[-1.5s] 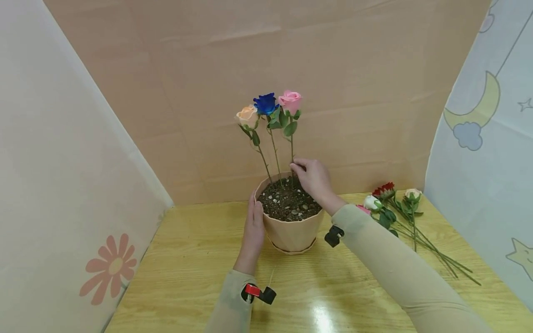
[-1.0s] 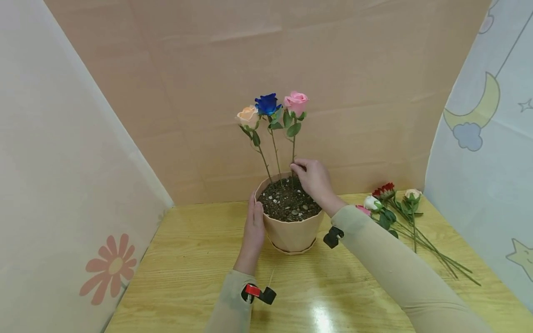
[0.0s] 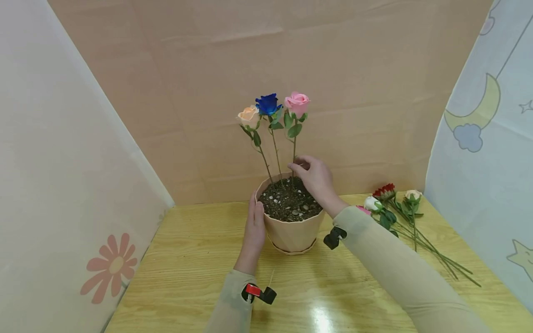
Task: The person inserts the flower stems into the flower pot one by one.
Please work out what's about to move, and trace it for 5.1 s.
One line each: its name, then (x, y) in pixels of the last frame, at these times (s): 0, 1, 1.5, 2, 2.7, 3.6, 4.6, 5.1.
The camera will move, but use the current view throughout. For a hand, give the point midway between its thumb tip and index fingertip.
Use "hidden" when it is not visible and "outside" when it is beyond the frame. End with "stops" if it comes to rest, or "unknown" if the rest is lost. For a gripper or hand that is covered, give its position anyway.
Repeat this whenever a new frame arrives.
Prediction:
right hand: (295, 162) (351, 169) (375, 180) (401, 194) (431, 217) (436, 234) (436, 233) (432, 227)

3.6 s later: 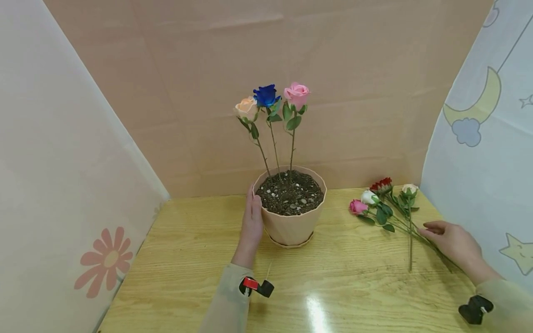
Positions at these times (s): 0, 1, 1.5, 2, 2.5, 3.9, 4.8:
red sunflower: (398, 205) (402, 205) (395, 197) (388, 188) (380, 176) (357, 136) (353, 106)
peach rose: (410, 214) (416, 215) (411, 208) (410, 209) (404, 207) hidden (390, 223)
right hand: (432, 229) (432, 228) (428, 222) (422, 215) (413, 206) (381, 175) (351, 150)

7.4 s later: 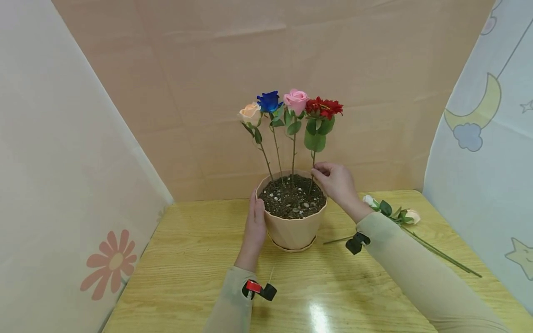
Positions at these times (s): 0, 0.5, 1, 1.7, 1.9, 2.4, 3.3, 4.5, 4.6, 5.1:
red sunflower: (316, 138) (315, 138) (319, 137) (324, 127) (323, 120) (315, 133) (316, 137) (320, 131) (322, 126) (314, 133)
right hand: (317, 169) (317, 170) (318, 169) (322, 157) (320, 152) (317, 164) (316, 167) (319, 160) (320, 156) (312, 161)

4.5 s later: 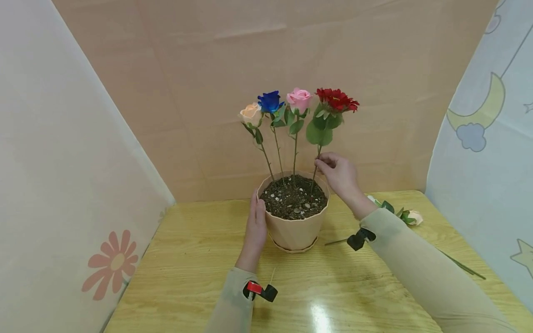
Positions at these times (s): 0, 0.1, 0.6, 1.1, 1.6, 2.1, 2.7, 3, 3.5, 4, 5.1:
red sunflower: (321, 131) (323, 126) (315, 133) (316, 131) (316, 138) (316, 138) (319, 136) (325, 136) (324, 134) (314, 140) (318, 142)

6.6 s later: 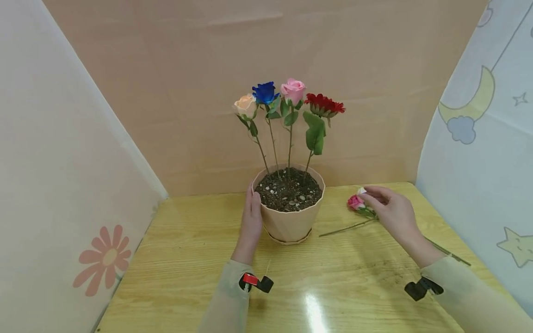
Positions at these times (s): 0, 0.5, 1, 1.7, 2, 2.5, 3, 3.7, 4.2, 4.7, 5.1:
peach rose: (374, 219) (374, 219) (374, 219) (381, 214) (382, 215) (384, 216) (388, 212) (385, 202) (389, 182) (397, 164) (399, 152)
right hand: (369, 193) (375, 211) (369, 224) (362, 224) (360, 224) (361, 228) (367, 224) (378, 219) (381, 209) (381, 197) (381, 189)

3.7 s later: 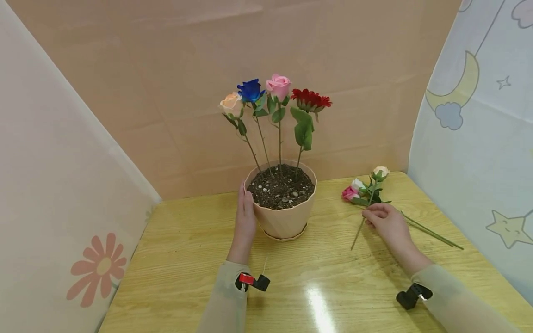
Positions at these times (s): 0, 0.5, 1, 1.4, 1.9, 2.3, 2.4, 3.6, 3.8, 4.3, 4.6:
peach rose: (371, 196) (374, 175) (377, 158) (378, 145) (371, 133) (355, 122) (350, 117) (261, 116) (255, 121) (255, 130) (253, 133)
right hand: (372, 211) (373, 200) (373, 189) (372, 181) (362, 173) (345, 169) (339, 166) (265, 150) (262, 152) (263, 158) (262, 160)

